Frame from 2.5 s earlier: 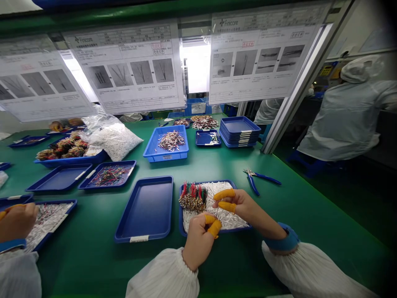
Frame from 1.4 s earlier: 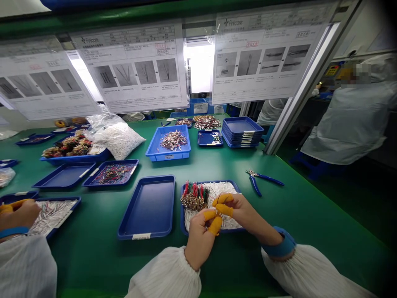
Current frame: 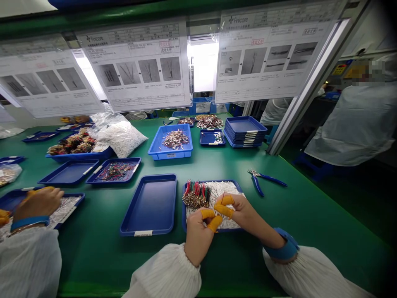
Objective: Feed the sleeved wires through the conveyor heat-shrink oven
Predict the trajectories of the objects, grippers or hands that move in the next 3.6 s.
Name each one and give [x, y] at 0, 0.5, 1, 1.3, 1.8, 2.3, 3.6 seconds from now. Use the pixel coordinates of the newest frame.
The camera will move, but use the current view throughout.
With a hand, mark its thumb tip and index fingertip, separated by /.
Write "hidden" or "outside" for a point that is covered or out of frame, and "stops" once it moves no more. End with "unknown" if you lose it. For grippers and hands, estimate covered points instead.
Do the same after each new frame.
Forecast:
thin red and black wire assembly: [216, 211] [218, 210] [219, 209] [220, 215] [221, 215] [222, 214] [183, 231]
left hand: [221, 218]/[217, 221] [223, 219]/[229, 233] [217, 219]/[222, 230] [216, 224]/[220, 235] [220, 221]/[222, 234] [222, 219]/[226, 221] [189, 225]/[193, 220]
right hand: [217, 209]/[218, 212] [219, 207]/[214, 209] [221, 203]/[220, 210] [219, 207]/[223, 212] [218, 206]/[224, 213] [221, 200]/[225, 205] [224, 203]/[222, 205]

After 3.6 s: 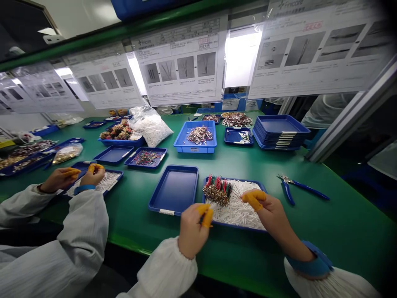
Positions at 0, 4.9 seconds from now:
thin red and black wire assembly: [203, 216] [191, 202]

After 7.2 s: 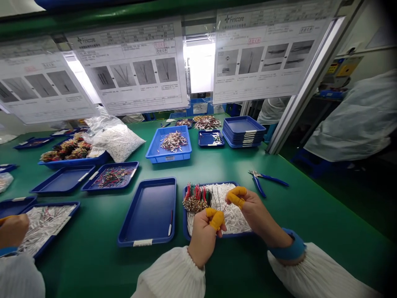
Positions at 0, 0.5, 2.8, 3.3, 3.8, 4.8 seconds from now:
thin red and black wire assembly: [218, 203] [228, 212] [231, 191] [227, 184] [212, 172] [227, 210]
left hand: [224, 212]/[223, 223] [231, 222]/[229, 234] outside [248, 239]/[252, 233] [286, 263]/[316, 271] [226, 214]/[232, 222]
right hand: [228, 196]/[230, 200] [227, 199]/[229, 203] [239, 187]/[241, 192] [236, 178]/[236, 182] [239, 138]/[234, 148] [234, 198]/[234, 201]

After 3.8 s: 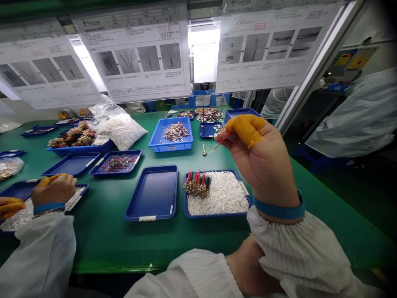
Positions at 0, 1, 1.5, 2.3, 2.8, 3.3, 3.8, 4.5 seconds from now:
thin red and black wire assembly: [211, 147] [223, 189] [218, 188] [215, 186] [214, 185] [219, 187] stops
left hand: [271, 230]/[296, 238] [222, 191]/[227, 199] [216, 194]/[218, 200] [214, 194]/[215, 199] [211, 191]/[215, 198] [216, 194]/[217, 202] [219, 198]/[220, 206] [218, 197]/[218, 204]
right hand: [235, 115]/[231, 126] [230, 177]/[230, 181] [220, 175]/[221, 175] [223, 180]/[224, 178] [219, 178]/[217, 172] [229, 171]/[227, 168] [227, 173]/[226, 169] [225, 174]/[223, 171]

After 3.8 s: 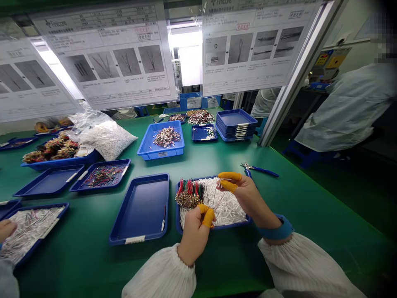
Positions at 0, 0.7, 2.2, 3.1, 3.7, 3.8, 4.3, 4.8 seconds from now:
left hand: [214, 211]/[216, 220] [212, 210]/[213, 218] [218, 218]/[216, 229] [212, 212]/[213, 221] [214, 215]/[215, 222] [215, 216]/[216, 223] [217, 213]/[216, 218] [216, 210]/[216, 217]
right hand: [220, 183]/[219, 177] [218, 184]/[216, 180] [222, 183]/[218, 180] [218, 191]/[217, 188] [221, 185]/[220, 180] [222, 184]/[221, 180] [222, 185]/[221, 182] [224, 182]/[223, 180]

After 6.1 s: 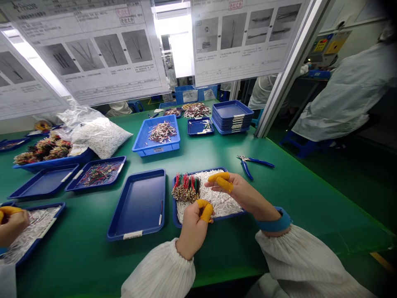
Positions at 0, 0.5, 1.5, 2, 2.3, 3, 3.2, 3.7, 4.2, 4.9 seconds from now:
thin red and black wire assembly: [205, 193] [205, 195] [203, 196] [204, 197] [205, 201] [207, 197] [210, 196] [211, 201] [210, 203] [207, 203]
small white sleeve: [215, 182] [204, 198] [204, 193] [204, 194] [205, 202] [207, 202] [208, 202] [210, 205] [210, 206] [207, 204]
left hand: [212, 207]/[214, 212] [206, 205]/[208, 206] [208, 208]/[207, 210] [210, 206]/[207, 209] [210, 206]/[207, 210] [209, 206]/[212, 210] [209, 206]/[215, 214] [214, 208]/[216, 212] [213, 210]/[212, 214] [208, 211]/[210, 219]
right hand: [214, 181]/[209, 181] [206, 197]/[205, 195] [205, 195]/[203, 195] [206, 197]/[205, 198] [204, 200]/[206, 202] [204, 196]/[208, 203] [207, 196]/[206, 199] [206, 197]/[210, 201] [206, 199]/[209, 204] [206, 191]/[211, 203]

